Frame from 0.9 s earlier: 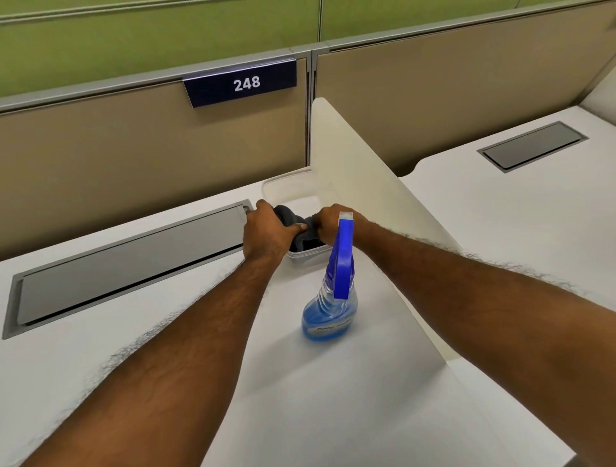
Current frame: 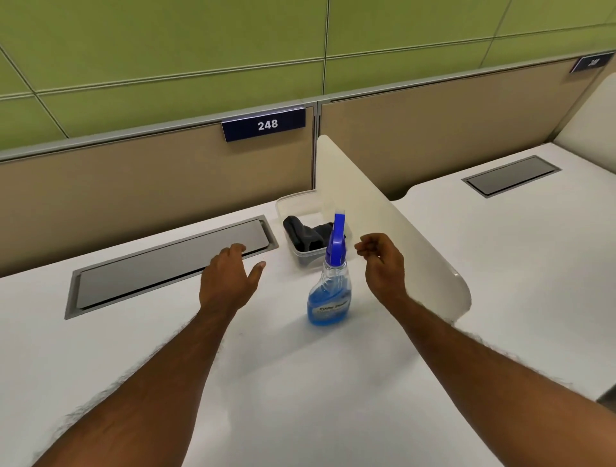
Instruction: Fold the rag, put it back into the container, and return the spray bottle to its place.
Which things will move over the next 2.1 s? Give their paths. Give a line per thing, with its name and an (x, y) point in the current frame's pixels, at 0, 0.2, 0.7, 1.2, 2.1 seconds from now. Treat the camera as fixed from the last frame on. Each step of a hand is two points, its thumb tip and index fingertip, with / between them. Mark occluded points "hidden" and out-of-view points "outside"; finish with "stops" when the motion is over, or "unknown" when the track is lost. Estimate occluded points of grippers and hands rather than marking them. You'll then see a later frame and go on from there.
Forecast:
blue spray bottle: (332, 281) (332, 281) (332, 279) (338, 225) (312, 180)
left hand: (263, 262)/(242, 250) (249, 286)/(226, 274) (250, 315)/(224, 296) (282, 294)/(259, 266) (308, 243)/(288, 234)
right hand: (370, 257)/(362, 243) (346, 294)/(363, 261) (317, 278)/(330, 262) (318, 213)/(334, 206) (297, 171)/(309, 163)

